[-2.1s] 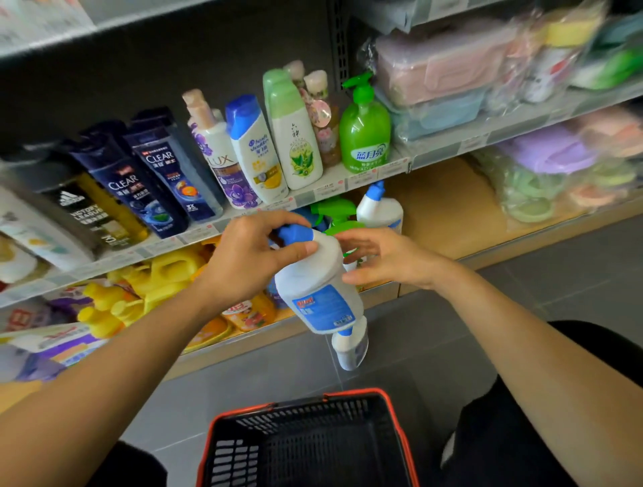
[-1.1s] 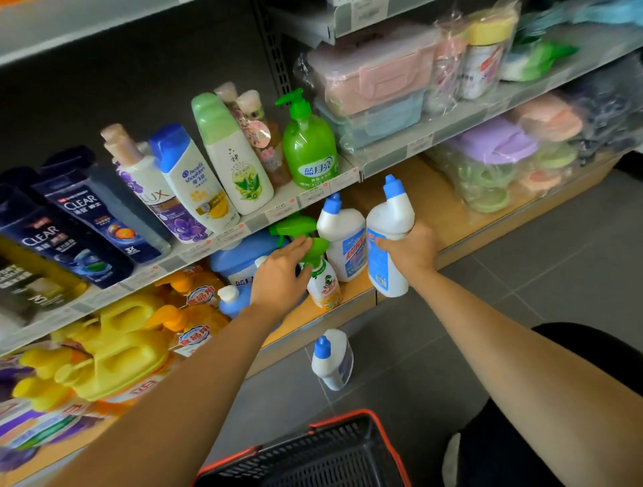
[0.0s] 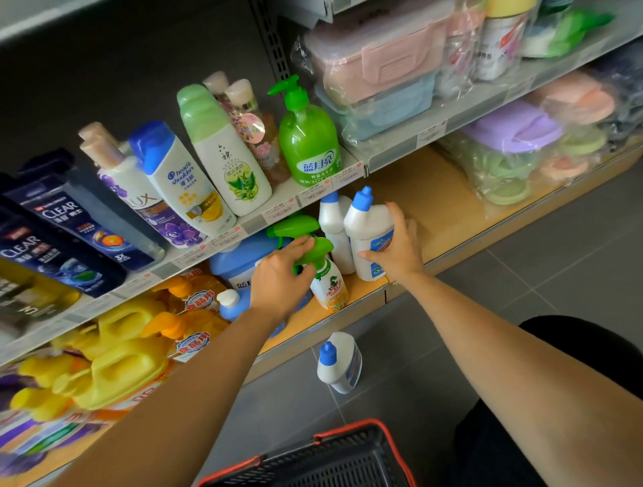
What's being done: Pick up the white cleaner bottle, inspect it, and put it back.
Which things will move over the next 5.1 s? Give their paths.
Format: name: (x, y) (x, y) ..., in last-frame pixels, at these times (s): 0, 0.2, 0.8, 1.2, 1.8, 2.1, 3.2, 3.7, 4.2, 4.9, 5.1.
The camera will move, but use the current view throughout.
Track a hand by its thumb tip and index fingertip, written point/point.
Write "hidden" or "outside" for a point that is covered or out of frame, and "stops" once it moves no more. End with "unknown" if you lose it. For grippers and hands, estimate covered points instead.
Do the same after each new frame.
white cleaner bottle with blue cap: (370, 237) (369, 237) (394, 228) (399, 228) (353, 245) (346, 232) (325, 208) stops
white cleaner bottle with blue cap: (340, 363) (340, 363) (340, 363) (340, 363) (340, 363) (340, 363) (358, 336) (380, 234) (356, 245) stops
left hand: (308, 262)/(311, 238) (325, 241)/(313, 234) (343, 215)/(323, 221) (332, 215)/(320, 205) (315, 257)/(302, 236) (309, 270)/(293, 238) (332, 325)/(325, 304) (314, 274)/(298, 240) (308, 280)/(295, 244) (282, 325)/(273, 283) (201, 383)/(203, 357)
right hand: (359, 257)/(385, 206) (351, 249)/(382, 202) (376, 236)/(393, 197) (380, 233)/(397, 197) (356, 259)/(363, 213) (346, 245)/(359, 201) (367, 357)/(341, 313) (379, 254)/(386, 211) (356, 260)/(363, 221) (349, 263)/(372, 246) (346, 274)/(366, 248)

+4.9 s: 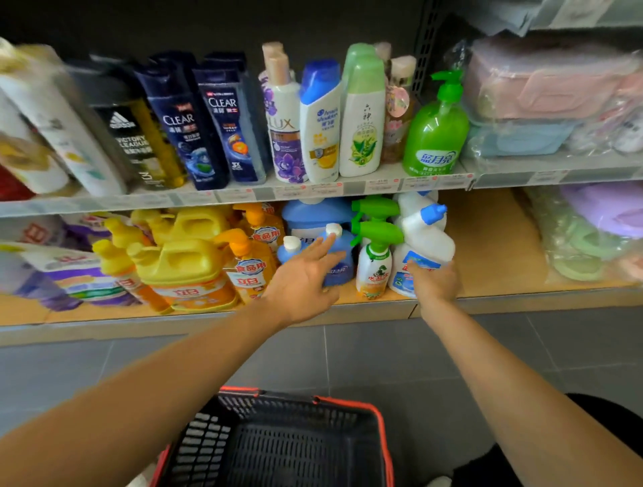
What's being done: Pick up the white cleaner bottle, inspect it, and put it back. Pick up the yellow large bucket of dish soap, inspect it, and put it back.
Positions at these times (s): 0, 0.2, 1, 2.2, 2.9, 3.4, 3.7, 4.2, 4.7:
large yellow dish soap jug: (185, 275) (185, 275) (185, 275) (169, 286) (244, 396) (279, 371) (267, 361) (282, 366) (281, 358)
left hand: (336, 285)/(343, 246) (251, 301)/(259, 281) (228, 247)/(234, 233) (165, 271)/(167, 255) (216, 360)/(216, 341) (236, 330)/(247, 308) (236, 328)/(243, 299) (243, 337)/(256, 327) (228, 336)/(229, 301)
right hand: (407, 262)/(433, 256) (401, 271)/(428, 256) (285, 288)/(294, 272) (230, 255)/(240, 224) (239, 356)/(243, 344) (290, 332)/(300, 321) (267, 343)/(286, 325) (257, 348)/(276, 329) (266, 336)/(288, 318)

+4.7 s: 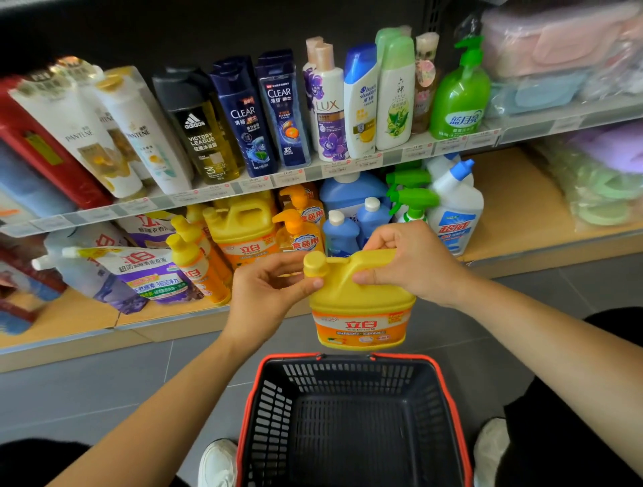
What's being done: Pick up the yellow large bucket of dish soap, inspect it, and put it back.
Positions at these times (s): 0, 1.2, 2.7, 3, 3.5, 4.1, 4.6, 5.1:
large yellow dish soap jug: (361, 301) (345, 314) (336, 237) (340, 253) (321, 251) (306, 275) (329, 294) (334, 298)
left hand: (319, 282)/(312, 255) (312, 250)/(333, 265) (270, 255)/(285, 244) (278, 256)/(291, 259) (294, 271)/(274, 239) (321, 299)/(290, 238) (347, 331)/(324, 254) (348, 313)/(360, 273)
right hand: (350, 278)/(365, 262) (339, 289)/(351, 271) (406, 207)/(398, 219) (402, 216)/(400, 231) (394, 242)/(382, 234) (342, 291)/(332, 237) (345, 327)/(330, 244) (342, 312)/(347, 255)

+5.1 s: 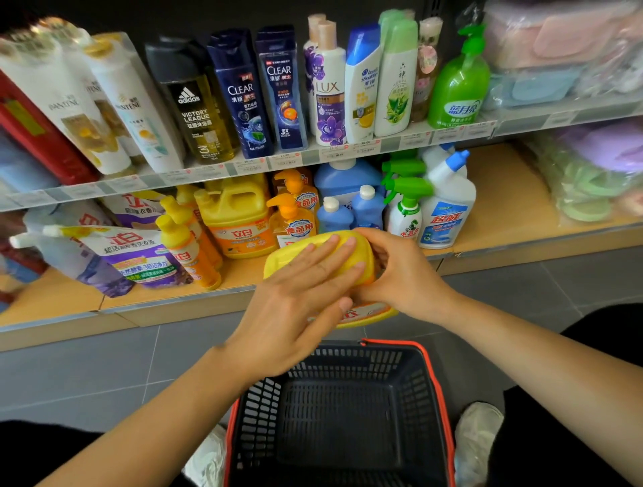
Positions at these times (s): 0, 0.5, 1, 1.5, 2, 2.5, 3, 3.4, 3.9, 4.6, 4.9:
large yellow dish soap jug: (334, 279) (341, 268) (332, 296) (330, 285) (342, 256) (298, 252) (263, 317) (270, 323) stops
left hand: (346, 295)/(358, 256) (298, 273)/(299, 245) (320, 265)/(303, 238) (264, 244)/(281, 238) (304, 299)/(315, 304) (269, 258)/(255, 246) (273, 295)/(261, 300) (280, 306)/(275, 302) (257, 241)/(251, 201) (242, 235)/(233, 222) (254, 230)/(243, 219)
right hand: (338, 294)/(343, 239) (346, 290)/(355, 226) (328, 301)/(333, 249) (345, 276)/(343, 239) (366, 229)/(368, 211) (350, 263)/(346, 247) (313, 261)/(306, 226) (293, 243)/(284, 194) (298, 237)/(286, 192) stops

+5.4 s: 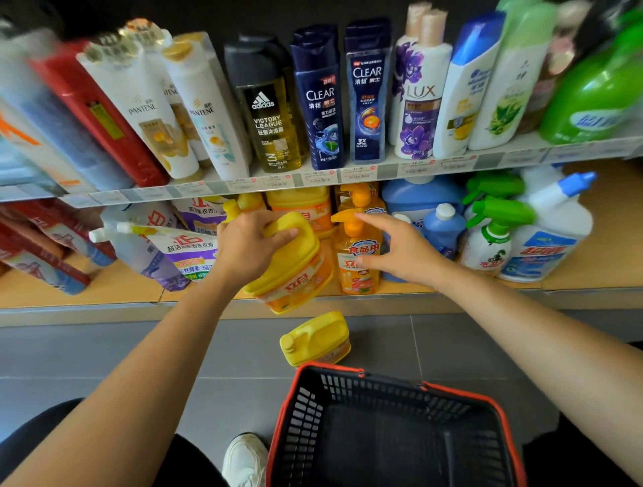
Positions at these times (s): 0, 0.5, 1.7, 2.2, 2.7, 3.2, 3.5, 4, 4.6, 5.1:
large yellow dish soap jug: (284, 263) (339, 343) (461, 348) (501, 359) (498, 361) (503, 378) (494, 362) (473, 356) (473, 367) (464, 316)
left hand: (292, 222)/(285, 216) (344, 292)/(328, 261) (431, 265)/(445, 256) (467, 286)/(471, 282) (467, 283)/(470, 278) (464, 293)/(467, 261) (431, 280)/(441, 246) (442, 282)/(432, 252) (455, 295)/(455, 264) (400, 269)/(419, 270)
right hand: (355, 259)/(354, 211) (343, 300)/(345, 281) (472, 293)/(473, 265) (480, 298)/(487, 273) (482, 302)/(486, 278) (528, 306)/(515, 278) (516, 301)/(514, 278) (464, 297)/(483, 279) (494, 300)/(484, 274) (512, 253)/(506, 238)

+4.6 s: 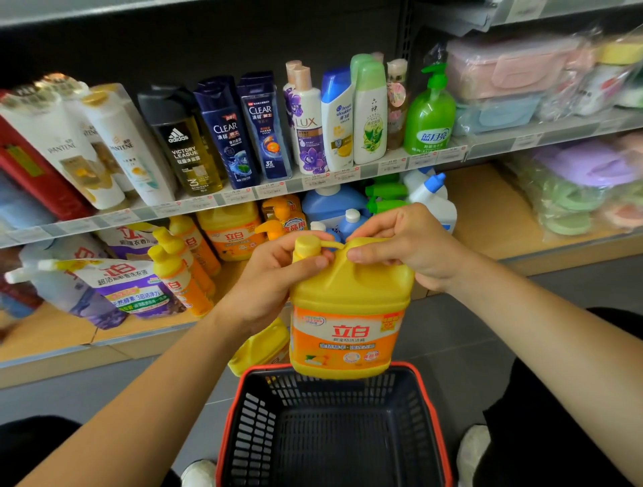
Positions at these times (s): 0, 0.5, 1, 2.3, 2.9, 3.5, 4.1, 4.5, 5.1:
large yellow dish soap jug: (348, 309) (346, 279) (341, 235) (334, 308) (342, 302) (322, 292) (327, 300) (325, 285) (348, 260)
left hand: (330, 260)/(332, 240) (297, 252)/(318, 255) (302, 275)/(309, 264) (337, 304)/(330, 258) (323, 294)/(329, 253) (273, 254)/(291, 252) (316, 294)/(325, 271) (287, 276)/(297, 255) (328, 315)/(329, 306)
right hand: (351, 257)/(349, 244) (362, 225)/(364, 217) (396, 184)/(399, 184) (347, 335)/(338, 277) (336, 323)/(338, 269) (342, 317)/(340, 255) (340, 319)/(333, 264) (349, 319)/(345, 245) (365, 261)/(367, 230)

